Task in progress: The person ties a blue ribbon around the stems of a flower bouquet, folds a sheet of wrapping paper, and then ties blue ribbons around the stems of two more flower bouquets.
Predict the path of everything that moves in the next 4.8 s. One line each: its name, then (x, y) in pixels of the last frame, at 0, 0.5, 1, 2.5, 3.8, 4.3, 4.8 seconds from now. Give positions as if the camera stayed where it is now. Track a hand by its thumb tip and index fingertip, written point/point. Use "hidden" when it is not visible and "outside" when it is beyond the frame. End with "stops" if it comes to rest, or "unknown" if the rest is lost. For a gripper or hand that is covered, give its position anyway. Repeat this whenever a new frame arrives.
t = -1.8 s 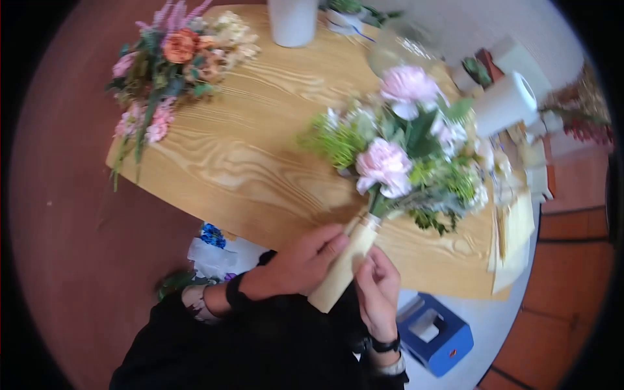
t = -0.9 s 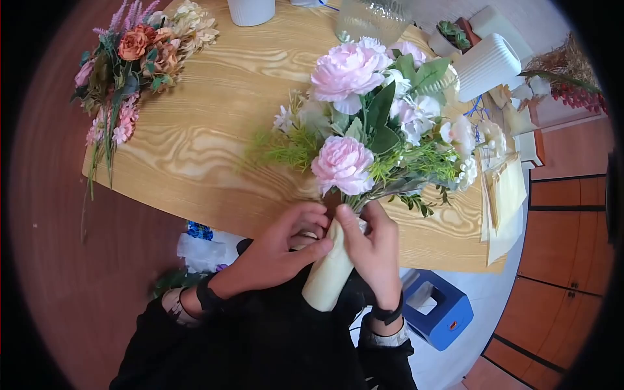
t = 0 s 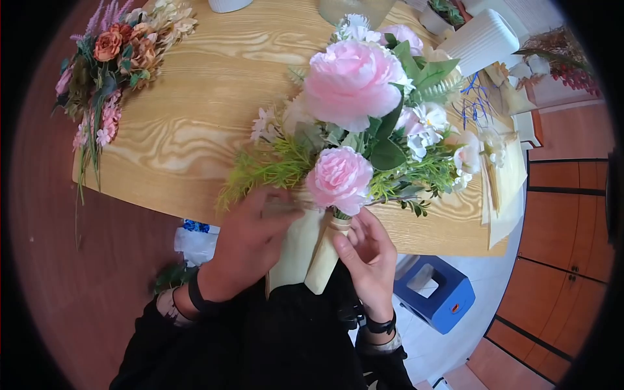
pink, white and blue flower bouquet: (356, 132) (356, 106) (347, 117) (354, 78) stops
cream wrapping paper sheet: (307, 252) (307, 264) (287, 288) (330, 231) (333, 207) (335, 201) (334, 185)
left hand: (287, 225)/(301, 209) (320, 233)/(327, 222) (307, 202)/(332, 206) (314, 226)/(346, 190) (242, 196)/(245, 147) (243, 191)/(246, 141) (240, 187)/(244, 131)
right hand: (343, 235)/(353, 206) (342, 227)/(350, 199) (302, 271)/(296, 245) (355, 238)/(368, 203) (447, 194)/(437, 187) (423, 214)/(421, 205) (416, 236)/(419, 216)

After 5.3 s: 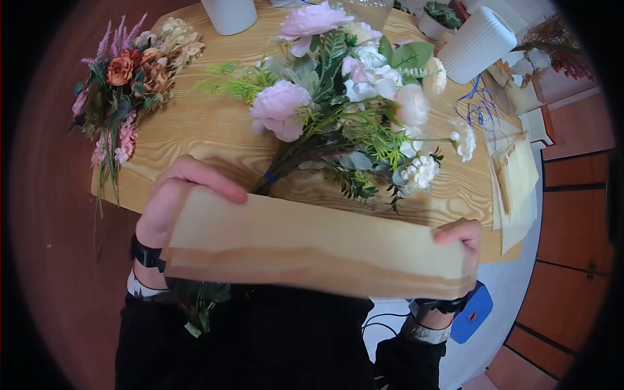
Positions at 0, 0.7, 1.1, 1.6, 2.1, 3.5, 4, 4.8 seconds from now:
cream wrapping paper sheet: (317, 246) (326, 165) (331, 155) (337, 156) (340, 157) (398, 242) (419, 252) (493, 227)
left hand: (210, 198)/(238, 185) (277, 197)/(274, 169) (289, 188)/(290, 163) (276, 182)/(297, 162) (274, 188)/(303, 166) (207, 188)/(207, 201) (269, 258)/(281, 205) (326, 244)/(334, 224)
right hand: (444, 248)/(440, 230) (452, 229)/(461, 190) (461, 227)/(460, 196) (470, 217)/(458, 210) (469, 216)/(457, 210) (433, 243)/(432, 219) (435, 258)/(433, 250) (503, 241)/(502, 229)

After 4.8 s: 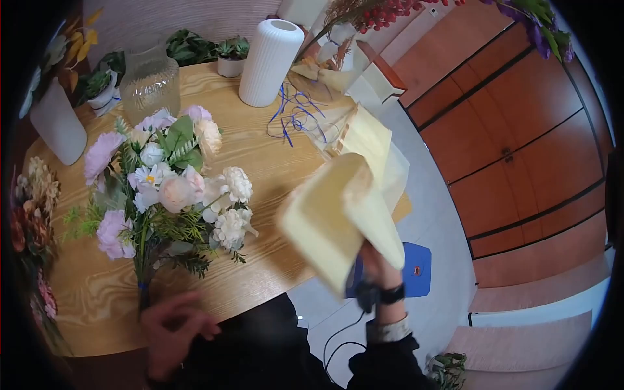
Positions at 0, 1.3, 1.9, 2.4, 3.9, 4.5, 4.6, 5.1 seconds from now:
pink, white and blue flower bouquet: (166, 195) (157, 207) (157, 206) (157, 203) (120, 219) stops
cream wrapping paper sheet: (336, 219) (360, 146) (361, 144) (359, 144) (293, 177) stops
blue ribbon: (143, 286) (132, 285) (130, 283) (125, 290) (160, 296) (159, 297) (159, 296) (104, 327)
left hand: (202, 317)/(200, 298) (132, 318)/(127, 311) (119, 316)/(115, 311) (141, 294)/(129, 274) (151, 286)/(148, 281) (139, 279)/(135, 271) (139, 281)/(138, 274) (93, 344)/(96, 341)
right hand: (367, 217)/(363, 206) (381, 139)/(375, 132) (382, 152)/(374, 141) (382, 163)/(373, 138) (184, 328)/(163, 299) (182, 320)/(173, 305) (182, 319)/(173, 304) (185, 314)/(175, 302)

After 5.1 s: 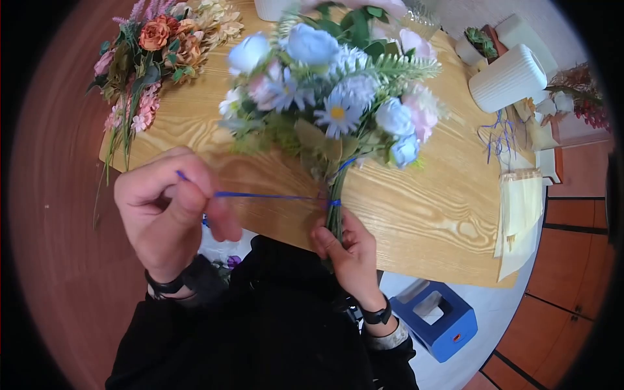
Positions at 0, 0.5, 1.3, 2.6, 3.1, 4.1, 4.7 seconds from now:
blue ribbon: (283, 197) (341, 200) (348, 202) (345, 197) (343, 205) hidden (256, 228)
left hand: (214, 199)/(217, 196) (326, 211)/(322, 199) (341, 235)/(352, 226) (327, 215)/(332, 196) (330, 234)/(311, 227) (331, 222)/(335, 214) (168, 293)/(180, 298)
right hand: (319, 230)/(319, 213) (322, 230)/(320, 209) (328, 231)/(337, 206) (321, 233)/(334, 195) (326, 231)/(342, 194) (321, 233)/(345, 194) (323, 226)/(337, 194)

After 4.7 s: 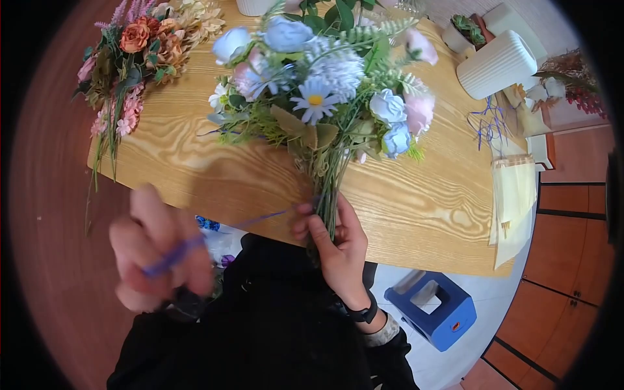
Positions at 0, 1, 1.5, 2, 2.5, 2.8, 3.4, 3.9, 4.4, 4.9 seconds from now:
pink, white and blue flower bouquet: (327, 93) (339, 94) (326, 89) (286, 61) hidden (95, 53) (80, 55) (85, 56) stops
blue ribbon: (239, 226) (324, 281) (544, 143) (491, 115) (505, 131) (508, 153) stops
left hand: (150, 297)/(165, 301) (302, 311)/(298, 304) (331, 223)/(302, 173) (242, 191)/(236, 178) (57, 126)/(56, 127) (98, 108)/(93, 111) (96, 108)/(74, 104) (154, 161)/(156, 162) (149, 157)/(150, 162) (150, 159)/(150, 165)
right hand: (310, 220)/(324, 187) (332, 301)/(315, 298) (576, 114)/(564, 109) (487, 113)/(500, 96) (468, 114)/(484, 99) (445, 119)/(459, 98) (417, 121)/(426, 104) (278, 14)/(293, 1) outside outside

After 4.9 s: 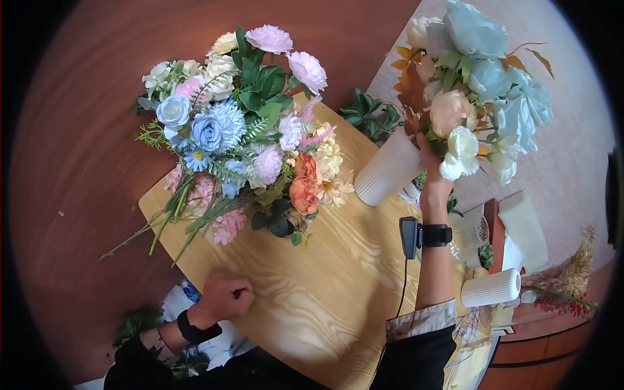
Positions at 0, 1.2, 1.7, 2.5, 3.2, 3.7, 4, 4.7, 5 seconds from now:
pale blue, white and peach bouquet with orange leaves: (463, 102) (536, 93) (564, 290) (429, 347) (422, 352) (423, 344) (422, 342) (415, 346) (412, 344)
blue ribbon: hidden (465, 148) (476, 349) outside outside outside outside outside (368, 387)
left hand: (247, 290)/(246, 295) (248, 287)/(248, 292) (253, 291)/(254, 297) outside/(369, 388) outside/(378, 389) (373, 388)/(380, 381) (362, 385)/(371, 383) outside (353, 383)/(354, 379)
right hand: (421, 141)/(440, 131) (521, 106)/(535, 103) (544, 336)/(555, 314) (396, 379)/(405, 367) outside/(368, 383) outside/(368, 381) outside/(373, 380) outside/(366, 388) outside

